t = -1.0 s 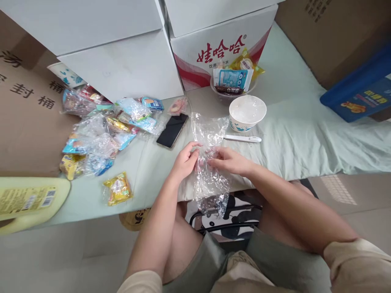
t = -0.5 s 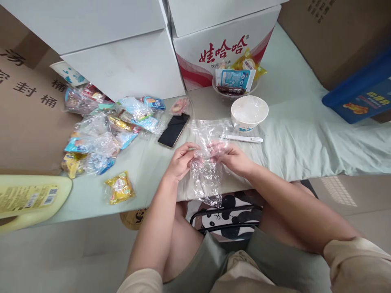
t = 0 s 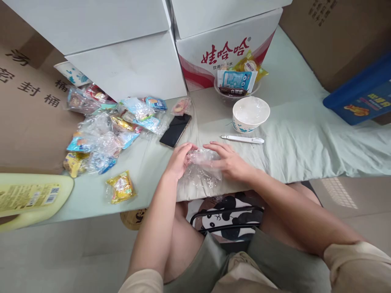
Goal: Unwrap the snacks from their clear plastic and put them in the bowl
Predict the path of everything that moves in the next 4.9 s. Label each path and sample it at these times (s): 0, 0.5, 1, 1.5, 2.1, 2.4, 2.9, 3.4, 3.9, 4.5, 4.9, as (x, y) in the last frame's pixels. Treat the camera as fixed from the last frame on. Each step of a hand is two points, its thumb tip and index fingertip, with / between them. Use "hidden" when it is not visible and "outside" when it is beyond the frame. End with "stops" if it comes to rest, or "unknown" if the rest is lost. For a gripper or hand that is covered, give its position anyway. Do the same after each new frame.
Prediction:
clear plastic wrap: (203, 167) (206, 164) (207, 156) (207, 162) (213, 156) (212, 157) (208, 163) (207, 152) (209, 158) stops
left hand: (196, 146)/(196, 149) (201, 153)/(194, 141) (202, 150)/(199, 146) (199, 153)/(197, 149) (190, 142)/(185, 141) (193, 145)/(186, 142) (199, 147)/(202, 145) (202, 149)/(196, 145) (209, 156)/(205, 151) (205, 159)/(205, 152) (206, 159)/(206, 154)
right hand: (217, 166)/(200, 165) (212, 157)/(213, 153) (214, 155)/(213, 153) (220, 158)/(213, 157) (226, 152)/(221, 152) (225, 152)/(220, 152) (218, 160)/(213, 159) (219, 154)/(213, 145) (216, 159)/(211, 157) (214, 164)/(207, 160) (214, 165)/(206, 161)

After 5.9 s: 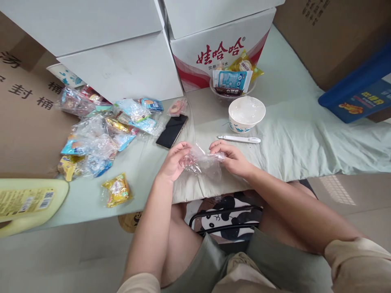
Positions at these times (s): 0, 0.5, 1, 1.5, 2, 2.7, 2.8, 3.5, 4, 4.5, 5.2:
clear plastic wrap: (202, 161) (201, 175) (200, 165) (201, 162) (201, 161) (201, 159) (201, 159) (202, 162) (203, 164) (200, 164) (203, 154)
left hand: (191, 150)/(190, 149) (185, 163)/(200, 165) (201, 162)/(201, 163) (201, 161)/(202, 161) (202, 160)/(201, 161) (201, 158)/(201, 158) (201, 158)/(201, 158) (204, 159)/(201, 161) (204, 162)/(200, 165) (194, 152)/(199, 155) (192, 155)/(190, 146)
right hand: (214, 159)/(210, 160) (214, 166)/(209, 173) (212, 162)/(204, 149) (208, 163)/(204, 150) (207, 163)/(204, 150) (205, 165)/(203, 150) (205, 165)/(203, 150) (207, 165)/(207, 160) (207, 168)/(204, 162) (207, 158)/(208, 157) (212, 153)/(208, 147)

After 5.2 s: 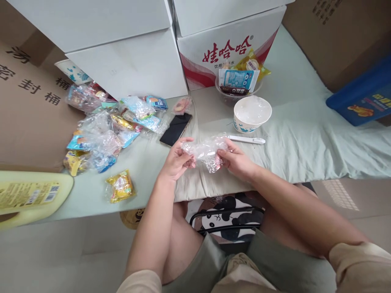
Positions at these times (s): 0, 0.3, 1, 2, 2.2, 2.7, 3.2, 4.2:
clear plastic wrap: (206, 152) (206, 160) (220, 147) (249, 114) (251, 112) (255, 107) hidden hidden
clear plastic wrap: (182, 107) (182, 107) (182, 107) (182, 107) (182, 107) (182, 107) (184, 102) (209, 141)
pink snack packet: (181, 107) (181, 107) (181, 107) (181, 107) (181, 107) (181, 107) (181, 102) (208, 142)
left hand: (196, 153)/(194, 145) (194, 148)/(192, 151) (224, 153)/(214, 144) (246, 121)/(249, 122) (246, 119)/(248, 118) (232, 71)/(230, 76) (198, 95)/(191, 93) (204, 136)/(210, 135)
right hand: (216, 152)/(212, 145) (218, 151)/(217, 152) (228, 150)/(224, 148) (212, 159)/(209, 161) (213, 159)/(209, 162) (219, 161)/(213, 163) (215, 167)/(212, 170) (248, 138)/(241, 134)

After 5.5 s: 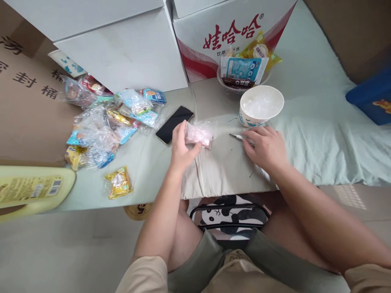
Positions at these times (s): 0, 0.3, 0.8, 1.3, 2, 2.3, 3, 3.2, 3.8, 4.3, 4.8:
clear plastic wrap: (199, 135) (204, 141) (207, 150) (212, 153) (212, 153) (212, 153) (213, 154) (215, 155) (212, 152) (208, 149) (212, 150)
pink snack packet: (199, 136) (205, 142) (215, 154) (215, 154) (215, 154) (214, 154) (215, 155) (216, 156) (218, 154) (222, 152) (219, 150)
white utility knife: (249, 149) (241, 146) (252, 146) stops
left hand: (198, 143)/(188, 122) (199, 139)/(199, 135) (194, 134)/(193, 135) (200, 142)/(200, 142) (200, 142)/(200, 144) (200, 141)/(200, 143) (202, 145)/(203, 146) (204, 146)/(206, 147) (195, 140)/(195, 143) (182, 142)/(177, 138) (192, 145)/(191, 138)
right hand: (245, 140)/(241, 137) (235, 146)/(231, 143) (232, 151)/(226, 150) (233, 152)/(229, 154) (232, 152)/(229, 155) (233, 152)/(229, 155) (233, 154)/(229, 156) (232, 154)/(230, 157) (240, 150)/(236, 152) (239, 150)/(235, 149) (238, 152)/(234, 143)

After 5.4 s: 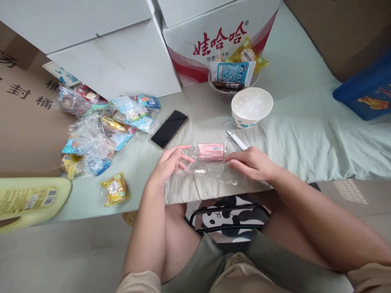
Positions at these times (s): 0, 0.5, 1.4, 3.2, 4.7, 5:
clear plastic wrap: (206, 163) (209, 165) (203, 167) (201, 159) (209, 169) (213, 201)
pink snack packet: (211, 151) (209, 152) (212, 155) (228, 55) (231, 57) (231, 57)
left hand: (182, 148)/(190, 149) (188, 148)/(189, 145) (186, 144)/(184, 148) (178, 139)/(177, 148) (184, 159)/(187, 161) (195, 164)/(191, 166)
right hand: (230, 162)/(224, 165) (221, 152)/(216, 153) (216, 158)/(207, 149) (229, 38)/(239, 39) (237, 163)/(234, 166) (241, 165)/(233, 160)

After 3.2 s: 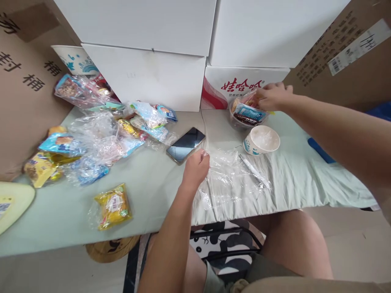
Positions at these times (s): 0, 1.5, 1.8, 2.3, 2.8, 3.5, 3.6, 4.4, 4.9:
clear plastic wrap: (231, 177) (237, 188) (241, 221) (250, 207) (242, 172) (240, 193) (239, 193) (247, 181) (245, 172)
left hand: (206, 155)/(206, 164) (216, 176)/(216, 177) (226, 181)/(217, 183) (211, 150)/(223, 161) (240, 183)/(240, 161) (222, 170)/(227, 181) (221, 164)/(227, 174) (234, 175)/(227, 169) (241, 172)/(229, 163)
right hand: (256, 88)/(261, 90) (261, 184)/(254, 187) (268, 186)/(256, 181) (252, 190)/(248, 194) (249, 167)/(243, 166) (246, 178)/(240, 170) (244, 182)/(240, 163) (262, 173)/(253, 170) (257, 180)/(251, 166)

